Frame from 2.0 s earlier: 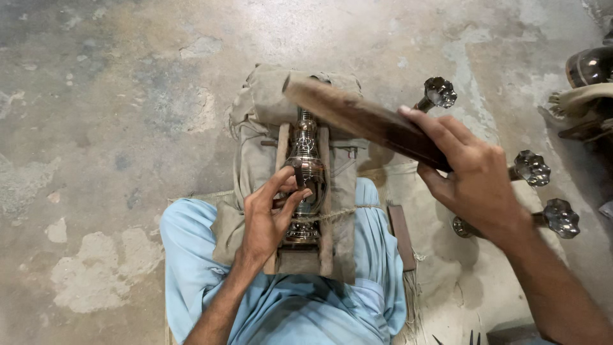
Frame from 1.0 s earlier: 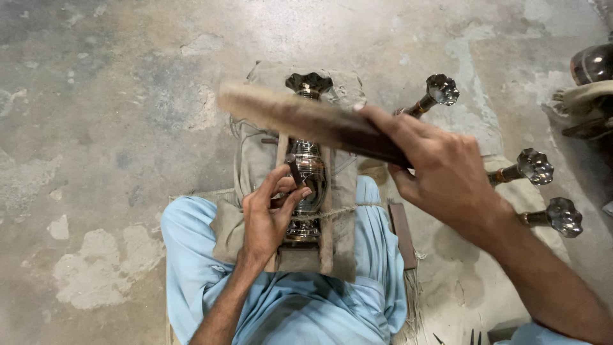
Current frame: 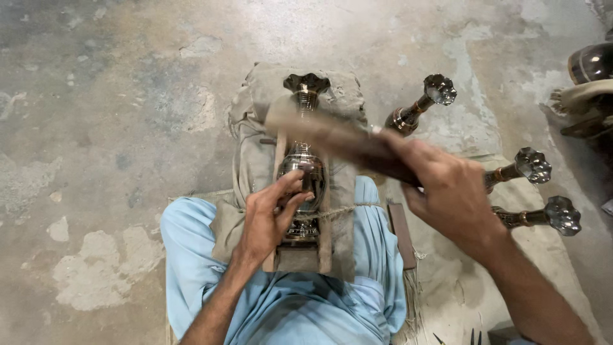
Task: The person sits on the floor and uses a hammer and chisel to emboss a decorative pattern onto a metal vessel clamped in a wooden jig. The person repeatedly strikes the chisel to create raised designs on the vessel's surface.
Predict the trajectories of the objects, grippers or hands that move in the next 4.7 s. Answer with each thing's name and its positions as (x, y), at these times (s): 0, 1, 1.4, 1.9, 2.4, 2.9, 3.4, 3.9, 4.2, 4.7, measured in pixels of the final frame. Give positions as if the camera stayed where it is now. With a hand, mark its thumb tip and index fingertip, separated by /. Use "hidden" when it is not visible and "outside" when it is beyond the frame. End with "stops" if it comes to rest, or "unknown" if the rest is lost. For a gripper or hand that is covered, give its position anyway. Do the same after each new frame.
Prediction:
wooden striking stick: (369, 151) (397, 206) (395, 193) (375, 183) (381, 166) (375, 172) (403, 172) (404, 175) (402, 177) (408, 182)
dark metal chisel: (305, 184) (333, 201) (295, 178) (303, 182) (297, 185) (295, 186) (299, 185) (303, 191) (306, 188) (328, 181)
left hand: (302, 197)/(300, 169) (293, 203)/(339, 189) (299, 195)/(292, 163) (300, 198)/(300, 172) (297, 199)/(292, 173) (297, 200)/(291, 174) (299, 198)/(292, 172) (303, 198)/(301, 183) (304, 199)/(304, 176) (311, 198)/(328, 168)
right hand: (399, 166)/(386, 131) (406, 218)/(410, 202) (401, 219)/(409, 186) (400, 209)/(388, 171) (407, 172)/(396, 143) (407, 187)/(395, 149) (418, 176)/(394, 152) (420, 175)/(394, 156) (421, 180)/(406, 156) (422, 193)/(426, 159)

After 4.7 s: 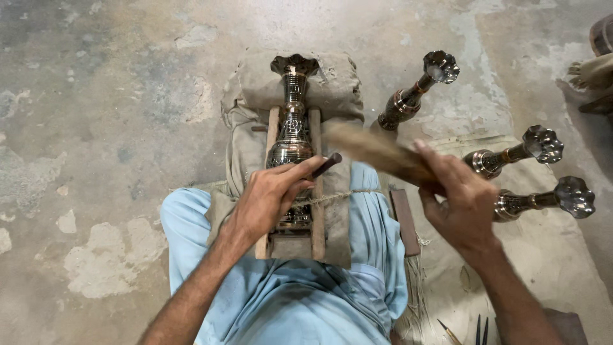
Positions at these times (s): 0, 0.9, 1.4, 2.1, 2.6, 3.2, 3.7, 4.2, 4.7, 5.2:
wooden striking stick: (407, 166) (411, 161) (399, 158) (417, 156) (416, 157) (401, 173) (403, 200) (388, 207) (382, 178) (432, 166)
dark metal chisel: (323, 168) (303, 174) (303, 176) (307, 172) (320, 164) (332, 167) (344, 178) (340, 161) (311, 153) (317, 162)
left hand: (307, 186)/(322, 154) (297, 188)/(295, 164) (298, 189)/(294, 167) (304, 185)/(300, 163) (311, 183)/(313, 154) (314, 184)/(332, 151) (314, 179)/(348, 164) (309, 180)/(334, 160) (304, 174)/(316, 143) (304, 176)/(324, 155)
right hand: (422, 177)/(424, 142) (420, 172)/(424, 136) (415, 166)/(417, 131) (426, 172)/(436, 135) (421, 180)/(429, 137) (418, 195)/(415, 156) (399, 225)/(418, 197) (380, 234)/(399, 206) (389, 214)/(400, 171) (426, 189)/(443, 143)

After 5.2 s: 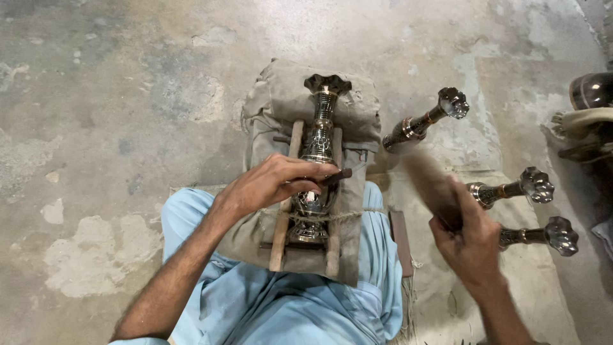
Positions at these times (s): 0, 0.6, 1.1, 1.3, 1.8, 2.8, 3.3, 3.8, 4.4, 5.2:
wooden striking stick: (439, 194) (421, 155) (390, 123) (414, 144) (423, 159) (399, 195) (441, 188) (440, 197) (387, 185) (402, 187)
dark metal chisel: (331, 178) (316, 167) (294, 163) (305, 163) (328, 171) (333, 173) (335, 180) (307, 152) (345, 168) (347, 172)
left hand: (317, 190)/(340, 172) (311, 184)/(316, 151) (305, 182)/(289, 154) (311, 182)/(303, 152) (317, 189)/(327, 158) (320, 190)/(336, 163) (316, 194)/(337, 173) (306, 169)/(305, 140) (330, 184)/(345, 155) (321, 184)/(345, 161)
right hand: (429, 214)/(453, 174) (444, 179)/(433, 132) (419, 148)/(389, 96) (436, 160)/(394, 123) (434, 191)/(434, 135) (420, 224)/(408, 181) (444, 208)/(461, 163) (423, 221)/(441, 193) (378, 219)/(393, 193) (409, 213)/(425, 178)

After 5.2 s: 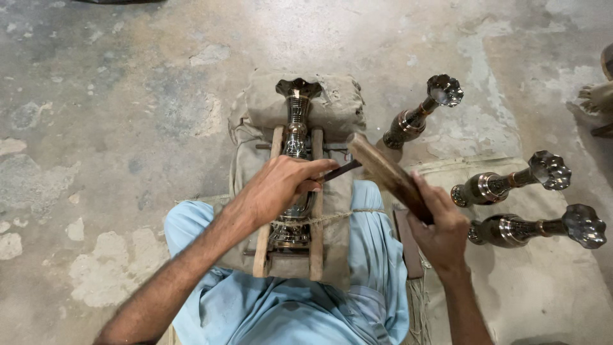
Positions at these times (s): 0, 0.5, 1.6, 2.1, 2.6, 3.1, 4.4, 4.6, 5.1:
wooden striking stick: (399, 184) (403, 158) (421, 156) (357, 183) (343, 175) (418, 212) (446, 213) (441, 206) (451, 163)
dark metal chisel: (336, 172) (313, 162) (335, 168) (263, 174) (283, 181) (300, 161) (351, 188) (351, 187) (344, 173)
left hand: (311, 187)/(334, 162) (308, 181)/(306, 151) (319, 187)/(328, 157) (267, 193)/(262, 165) (284, 202)/(280, 175) (302, 182)/(300, 149) (328, 198)/(356, 182) (328, 196)/(354, 182) (324, 186)/(345, 166)
right hand: (410, 210)/(421, 173) (420, 171)/(409, 131) (416, 193)/(428, 148) (355, 212)/(343, 165) (339, 210)/(332, 161) (360, 221)/(372, 207) (425, 224)/(451, 195) (425, 222)/(447, 193) (429, 200)/(444, 162)

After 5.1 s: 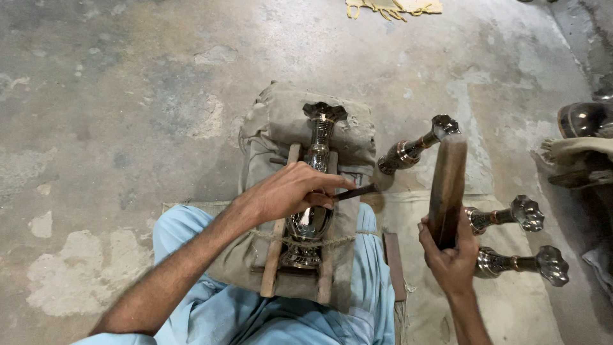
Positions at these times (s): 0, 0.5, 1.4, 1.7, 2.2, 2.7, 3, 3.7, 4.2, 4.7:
wooden striking stick: (446, 196) (428, 169) (406, 135) (396, 128) (394, 123) (414, 168) (389, 129) (404, 137) (409, 155) (407, 173)
dark metal chisel: (349, 195) (343, 178) (311, 176) (306, 177) (305, 179) (296, 176) (294, 177) (299, 176) (313, 176) (332, 179)
left hand: (328, 205)/(351, 188) (328, 197)/(340, 171) (316, 197)/(307, 168) (314, 197)/(303, 167) (314, 199)/(300, 169) (311, 191)/(293, 164) (310, 193)/(291, 168) (313, 193)/(296, 166) (318, 195)/(309, 166) (322, 200)/(331, 169)
right hand: (421, 228)/(441, 195) (426, 201)/(435, 152) (428, 161)/(411, 116) (426, 160)/(400, 121) (423, 159)/(398, 115) (437, 185)/(401, 147) (415, 156)/(400, 114) (416, 144)/(380, 118) (434, 174)/(406, 136) (426, 202)/(426, 156)

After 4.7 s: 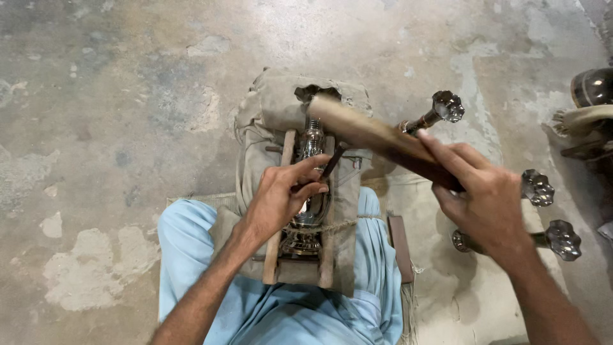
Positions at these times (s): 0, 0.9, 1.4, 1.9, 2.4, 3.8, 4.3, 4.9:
wooden striking stick: (407, 153) (419, 176) (438, 197) (402, 189) (386, 202) (400, 139) (363, 124) (341, 127)
dark metal chisel: (330, 165) (344, 173) (351, 187) (337, 173) (334, 174) (312, 170) (292, 175) (291, 183)
left hand: (322, 186)/(329, 154) (329, 192)/(347, 160) (328, 198)/(356, 179) (324, 190)/(340, 159) (322, 195)/(336, 163) (310, 192)/(308, 158) (306, 192)/(288, 165) (307, 195)/(288, 173)
right hand: (428, 182)/(426, 135) (422, 211)/(432, 180) (410, 221)/(425, 205) (410, 226)/(420, 204) (404, 236)/(398, 189) (423, 160)/(410, 123) (376, 135)/(330, 103) (382, 151)/(344, 105)

